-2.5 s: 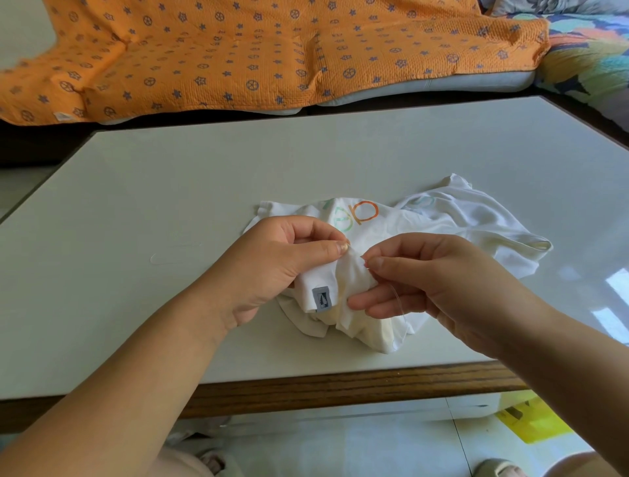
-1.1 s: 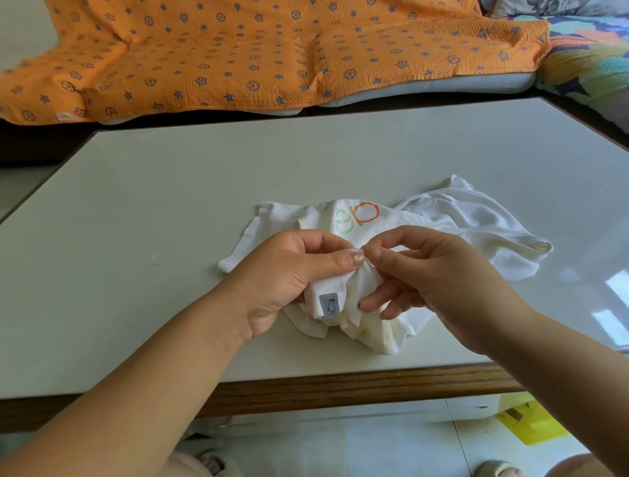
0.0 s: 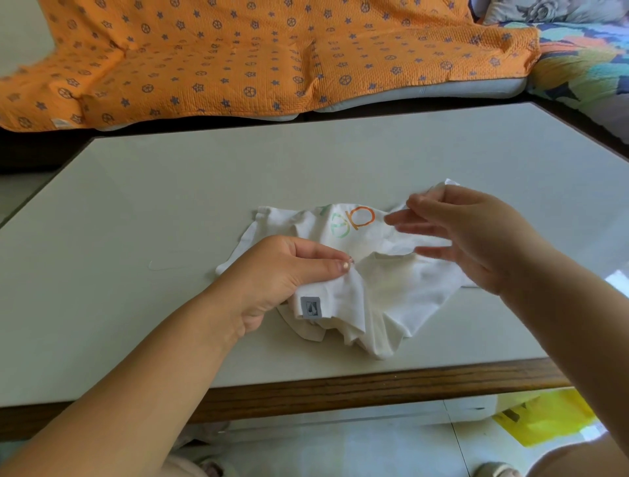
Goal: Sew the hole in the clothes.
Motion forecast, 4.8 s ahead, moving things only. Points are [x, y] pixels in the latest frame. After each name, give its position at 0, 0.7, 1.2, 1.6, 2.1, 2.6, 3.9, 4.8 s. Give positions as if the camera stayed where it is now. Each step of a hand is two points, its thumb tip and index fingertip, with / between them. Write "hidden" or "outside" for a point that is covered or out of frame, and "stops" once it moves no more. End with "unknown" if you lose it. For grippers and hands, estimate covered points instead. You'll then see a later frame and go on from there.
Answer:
white T-shirt with colored letters: [381, 261] [386, 260] [387, 258] [365, 268] [370, 241] [373, 269] [372, 247] [373, 245]
sewing needle with white thread: [417, 196] [512, 161] [469, 178] [374, 238] [362, 251] [372, 248] [357, 262] [361, 257]
right hand: [412, 197]/[415, 206] [503, 166]/[499, 171] [459, 181]/[458, 190] [368, 250]/[372, 257] [361, 261]/[362, 269] [378, 253]/[379, 258] [365, 267]/[361, 276] [363, 264]/[370, 274]

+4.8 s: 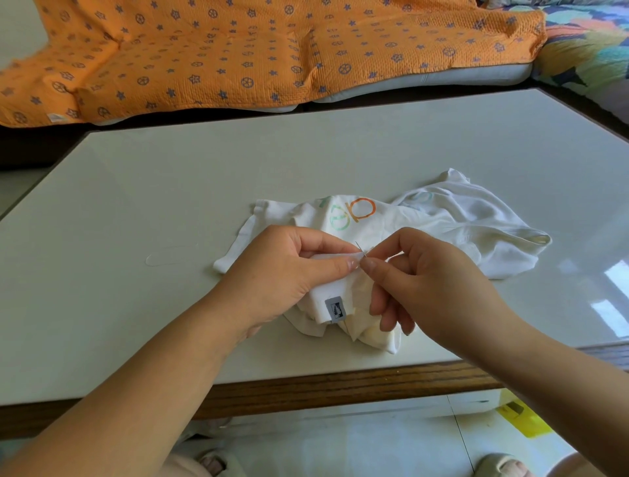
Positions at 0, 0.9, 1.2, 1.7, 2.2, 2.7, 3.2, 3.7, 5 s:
white T-shirt with colored letters: [374, 238] [378, 239] [378, 259] [380, 255] [381, 256] [365, 267] [362, 263] [371, 238] [369, 238]
sewing needle with white thread: [362, 251] [366, 259] [368, 252] [440, 191] [488, 168] [358, 242] [377, 228] [356, 253] [357, 259]
left hand: [358, 262]/[364, 253] [357, 266]/[368, 258] [361, 272]/[369, 266] [355, 266]/[362, 264] [350, 266]/[359, 264] [348, 262]/[357, 262] [348, 257]/[361, 256] [347, 259]/[355, 258] [354, 270]/[358, 269]
right hand: [364, 258]/[370, 268] [370, 251]/[352, 265] [377, 229]/[374, 245] [437, 201]/[452, 195] [484, 179]/[472, 178] [370, 250]/[361, 255] [379, 243]/[371, 252] [381, 270]/[364, 268] [364, 271]/[359, 274]

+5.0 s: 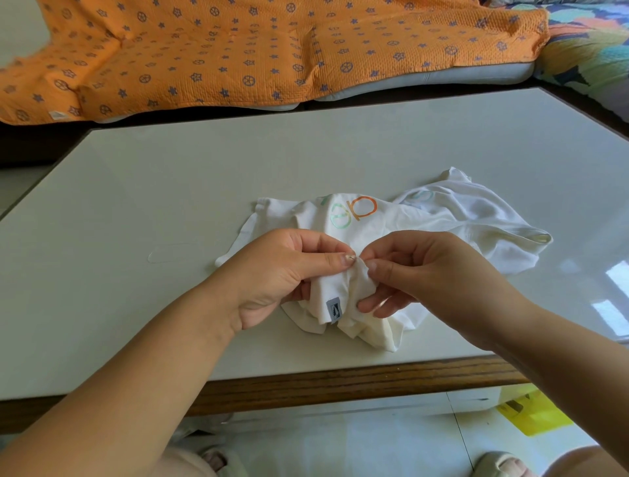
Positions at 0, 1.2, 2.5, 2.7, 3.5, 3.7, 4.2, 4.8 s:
white T-shirt with colored letters: [371, 236] [382, 253] [376, 254] [369, 234] [371, 234] [370, 234] [366, 226] [380, 252]
sewing needle with white thread: [359, 257] [463, 187] [394, 206] [354, 255] [355, 253] [355, 247] [366, 233] [439, 180]
left hand: [355, 267]/[359, 267] [347, 252]/[346, 253] [342, 251]/[350, 248] [343, 249]/[349, 247] [351, 258]/[354, 257] [354, 255]/[356, 251] [355, 263]/[370, 254] [358, 262]/[367, 261]
right hand: [365, 268]/[360, 272] [461, 189]/[453, 188] [389, 221]/[391, 228] [364, 256]/[364, 270] [362, 259]/[363, 272] [361, 254]/[363, 268] [362, 243]/[360, 250] [441, 181]/[436, 182]

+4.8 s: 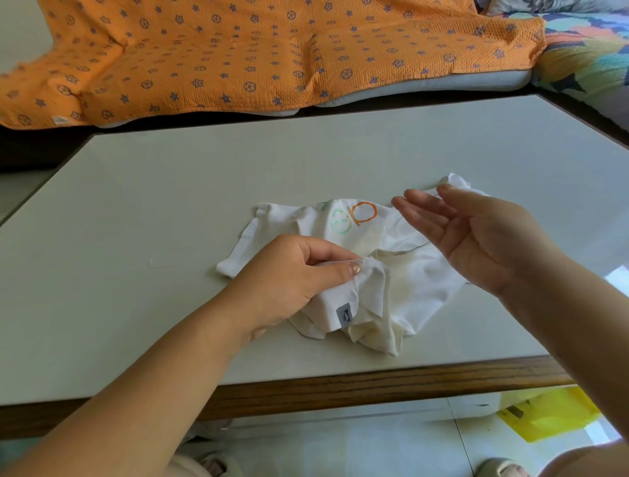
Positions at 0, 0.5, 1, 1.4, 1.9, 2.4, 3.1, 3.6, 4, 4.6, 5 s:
white T-shirt with colored letters: [381, 258] [382, 258] [363, 273] [369, 238] [370, 239] [369, 239] [370, 239] [368, 237] [368, 232] [381, 258] [383, 256]
sewing needle with white thread: [439, 186] [451, 180] [362, 243] [354, 254] [356, 259] [357, 261] [357, 260] [355, 258] [348, 249] [410, 203] [467, 182]
left hand: [359, 267]/[368, 266] [354, 264]/[362, 266] [349, 262]/[360, 263] [342, 256]/[351, 257] [340, 255]/[349, 257] [340, 253]/[349, 256] [342, 258]/[350, 259] [350, 263]/[353, 262] [359, 265]/[362, 265] [342, 251]/[349, 251] [337, 249]/[343, 250]
right hand: [441, 187]/[436, 188] [457, 180]/[452, 184] [369, 251]/[373, 259] [364, 260]/[360, 269] [368, 269]/[360, 276] [370, 269]/[359, 277] [367, 271]/[358, 278] [359, 266]/[355, 272] [353, 263]/[356, 262] [416, 201]/[415, 202] [460, 191]/[457, 189]

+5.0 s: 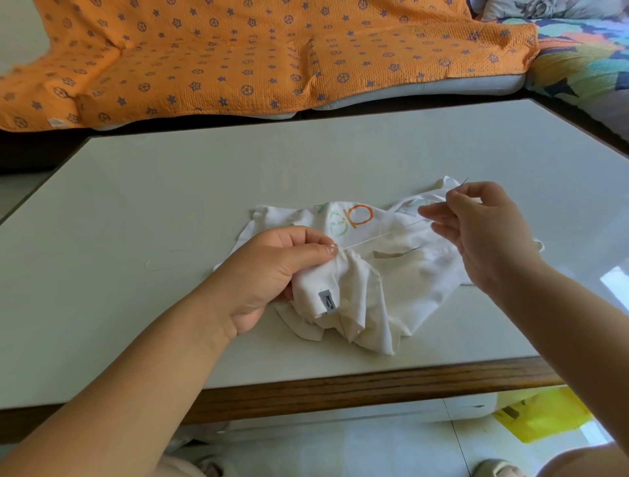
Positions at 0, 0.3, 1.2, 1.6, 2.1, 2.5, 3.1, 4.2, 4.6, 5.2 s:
white T-shirt with colored letters: [378, 259] [377, 260] [374, 261] [376, 260] [376, 260] [376, 261] [377, 259] [365, 269] [366, 269] [378, 239]
sewing needle with white thread: [461, 185] [452, 190] [398, 213] [399, 217] [397, 219] [389, 225] [390, 225] [369, 257] [370, 255] [371, 249]
left hand: [333, 251]/[339, 252] [329, 250]/[335, 253] [343, 271]/[328, 278] [339, 272]/[330, 265] [326, 258]/[325, 266] [346, 258]/[352, 229] [365, 252]/[371, 260] [358, 249]/[361, 250] [358, 249]/[363, 251] [371, 258]/[375, 253]
right hand: [454, 194]/[451, 192] [457, 189]/[451, 188] [403, 222]/[407, 233] [406, 223]/[406, 231] [404, 225]/[406, 232] [400, 230]/[401, 238] [399, 230]/[399, 237] [383, 266]/[376, 270] [388, 267]/[374, 269] [381, 260]/[380, 267]

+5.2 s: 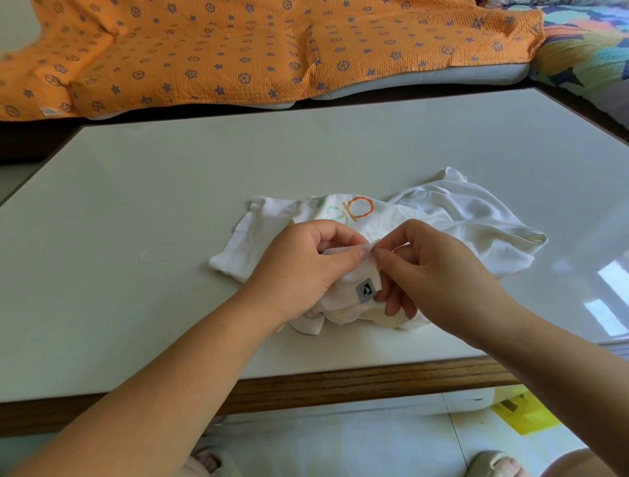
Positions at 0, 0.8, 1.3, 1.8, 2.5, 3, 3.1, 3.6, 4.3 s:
white T-shirt with colored letters: [377, 230] [381, 264] [384, 257] [383, 256] [373, 263] [366, 246] [367, 246] [366, 245] [369, 236]
sewing needle with white thread: [371, 241] [373, 243] [431, 179] [428, 190] [370, 232] [363, 256] stops
left hand: [371, 250]/[375, 245] [373, 254]/[380, 252] [370, 257]/[379, 254] [362, 259]/[371, 258] [354, 258]/[364, 258] [348, 253]/[358, 254] [349, 253]/[359, 256] [350, 254]/[358, 257] [360, 257]/[364, 259]
right hand: [380, 252]/[379, 259] [380, 226]/[383, 234] [428, 181]/[424, 184] [434, 190]/[432, 194] [383, 241]/[381, 248] [383, 262]/[374, 266] [382, 265]/[373, 269] [381, 266]/[372, 269] [369, 267]/[363, 271]

